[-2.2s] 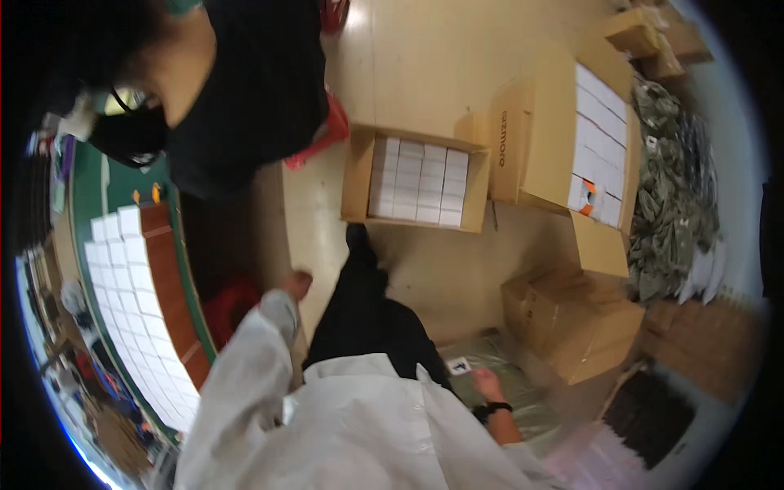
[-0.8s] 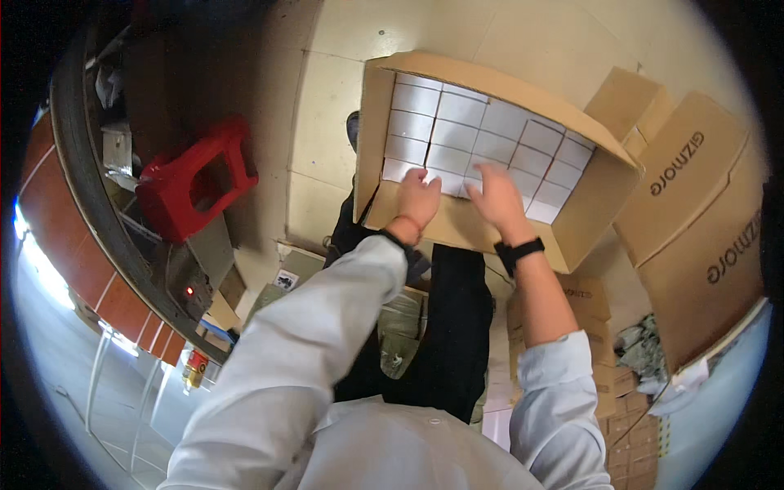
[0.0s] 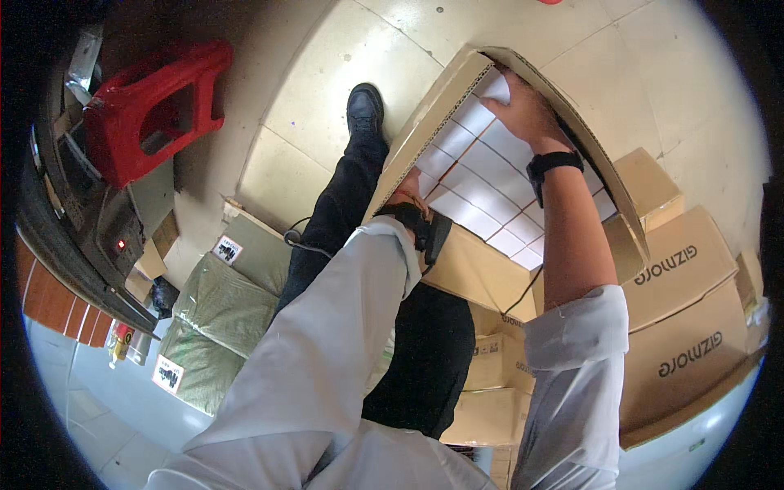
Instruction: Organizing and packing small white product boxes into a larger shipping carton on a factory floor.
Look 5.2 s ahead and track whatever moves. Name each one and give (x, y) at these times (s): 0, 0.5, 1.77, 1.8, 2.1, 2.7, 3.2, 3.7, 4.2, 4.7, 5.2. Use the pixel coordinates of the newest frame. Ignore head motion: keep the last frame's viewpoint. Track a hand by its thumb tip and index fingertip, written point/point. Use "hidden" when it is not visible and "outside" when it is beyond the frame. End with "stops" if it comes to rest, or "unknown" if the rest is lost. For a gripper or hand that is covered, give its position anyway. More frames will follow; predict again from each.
double row of white and orange boxes: (463, 153) (468, 156) (464, 158) (475, 159) (473, 206) outside hidden hidden hidden hidden hidden
left hand: (413, 172)/(403, 185) (440, 187)/(429, 185) (425, 186)/(426, 178) (435, 186)/(438, 180) (421, 245)/(423, 228) outside/(202, 483) unknown
right hand: (481, 98)/(496, 59) (483, 98)/(494, 64) (484, 96)/(494, 62) (494, 105)/(505, 68) (541, 174)/(564, 109) outside unknown

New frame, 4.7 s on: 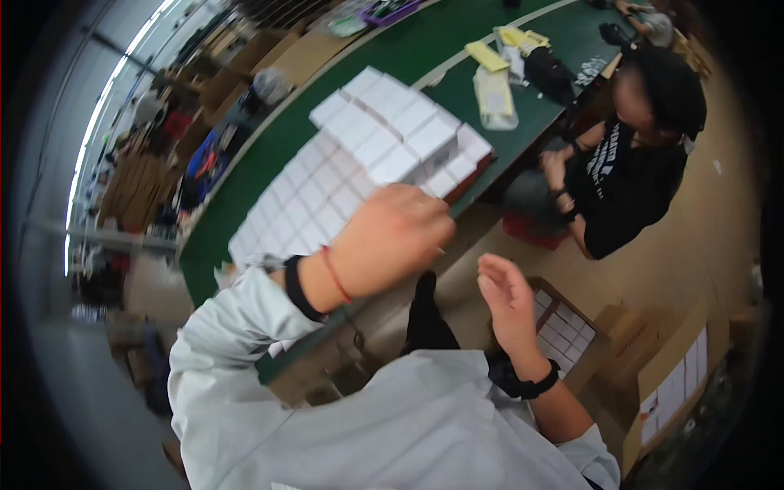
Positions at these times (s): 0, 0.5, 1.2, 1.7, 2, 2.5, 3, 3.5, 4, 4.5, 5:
single white and orange box: hidden hidden (564, 307) (564, 307) (558, 304) (559, 306) (567, 318) (552, 407) (329, 336) (207, 254) (237, 260)
left hand: (428, 243)/(443, 225) (564, 463)/(576, 457) (554, 448)/(569, 438) (529, 357)/(527, 353) (534, 343)/(531, 346) (549, 359)/(544, 355) (539, 349)/(542, 337) (543, 436)/(556, 392) (327, 363)/(296, 331) (212, 256)/(196, 260) (237, 260)/(220, 259)
right hand: (479, 280)/(482, 259) outside/(591, 460) (512, 453)/(508, 418) (559, 355)/(567, 347) (558, 314)/(565, 298) (555, 316)/(563, 296) (565, 330)/(576, 314) (549, 427)/(556, 394) (527, 349)/(544, 315) (497, 351)/(505, 333) (510, 371)/(514, 363)

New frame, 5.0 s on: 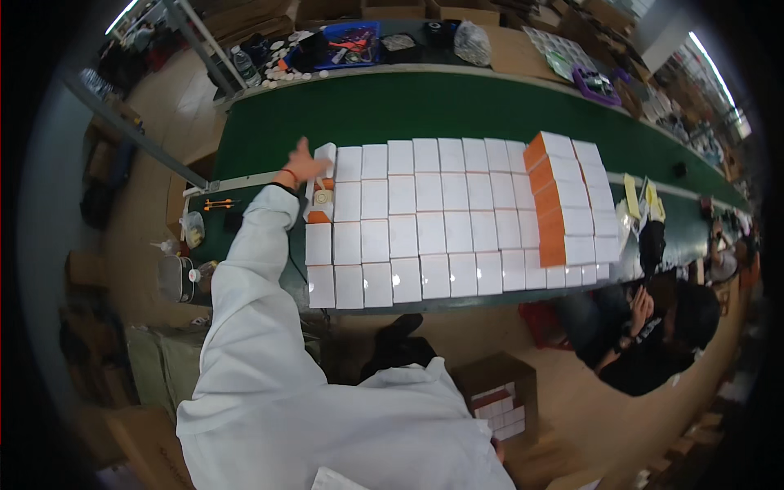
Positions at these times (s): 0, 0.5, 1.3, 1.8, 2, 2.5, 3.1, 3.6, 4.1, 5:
single white and orange box: (325, 159) (345, 171) stops
row of four white and orange boxes: (496, 406) (496, 406) (493, 397) (496, 417) (529, 418) (551, 411) (555, 201) (533, 197) (544, 199) (544, 199)
left hand: (330, 162)/(305, 143) (466, 325)/(468, 315) (504, 395)/(508, 384) (508, 415)/(508, 401) (539, 413)/(547, 396) (551, 415)/(559, 380) (554, 152)/(533, 138) (531, 160)/(518, 149) (554, 248)/(554, 235) (514, 412)/(528, 406)
right hand: (492, 431)/(496, 425) (467, 455)/(469, 452) (473, 401)/(465, 402) (480, 424)/(479, 423) (504, 435)/(503, 434) (536, 432)/(541, 421) (556, 256)/(556, 248) (528, 238)/(535, 237) (510, 413)/(511, 408) (485, 423)/(477, 421)

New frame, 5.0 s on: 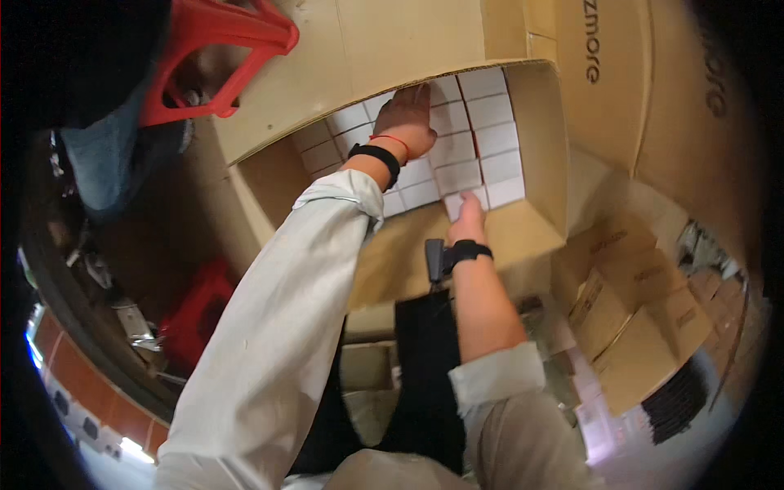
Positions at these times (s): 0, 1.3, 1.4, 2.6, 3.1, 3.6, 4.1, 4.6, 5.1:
row of five white and orange boxes: (454, 147) outside hidden (122, 447) stops
right hand: (462, 186)/(459, 190) (401, 459)/(413, 403) (360, 486)/(366, 436) (152, 465)/(141, 444) (183, 473)/(172, 447) (474, 340)/(481, 321) (485, 176)/(525, 168) (510, 177)/(522, 190) (507, 182)/(509, 182)

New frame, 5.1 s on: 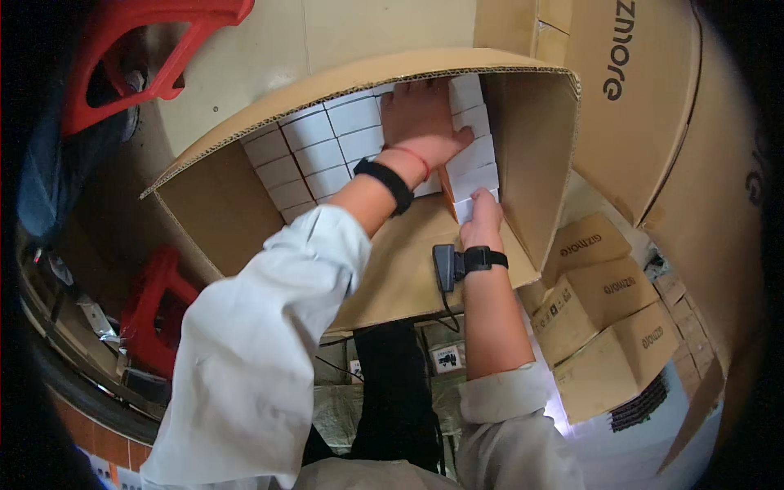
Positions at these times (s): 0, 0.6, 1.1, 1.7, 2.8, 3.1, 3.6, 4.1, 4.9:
row of five white and orange boxes: (469, 141) (424, 138) (314, 380) hidden (123, 444) (126, 474) stops
left hand: (457, 128)/(435, 78) (398, 99)/(380, 72) (214, 409)/(140, 341) unknown
right hand: (469, 190)/(471, 187) (465, 170)/(460, 165) (454, 373)/(478, 329) outside outside/(147, 472) outside/(231, 487) outside (468, 340)/(465, 324) (83, 396)/(75, 371)

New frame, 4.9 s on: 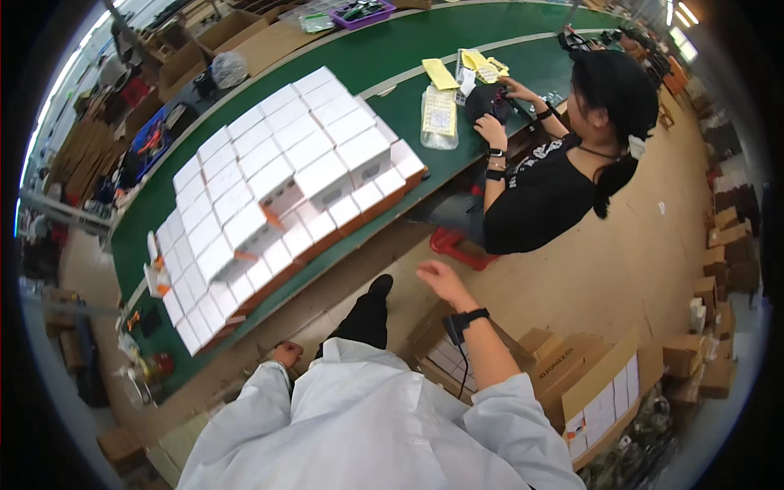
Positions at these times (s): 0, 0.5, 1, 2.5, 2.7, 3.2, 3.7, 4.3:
black and yellow utility knife: (425, 173) (425, 173) hidden (432, 438) (452, 417) (454, 384) (452, 393) (440, 403)
left hand: (300, 346)/(299, 353) (274, 350)/(274, 349) (265, 331)/(269, 336) (382, 323)/(380, 312) (420, 352)/(419, 341) (427, 338)/(425, 325) (419, 334)/(426, 315) (416, 325)/(416, 307)
right hand: (418, 272)/(418, 264) (435, 201)/(430, 169) (433, 195)/(443, 184) (421, 441)/(423, 443) (445, 419)/(452, 419) (447, 387)/(451, 389) (443, 396)/(453, 396) (450, 400)/(453, 404)

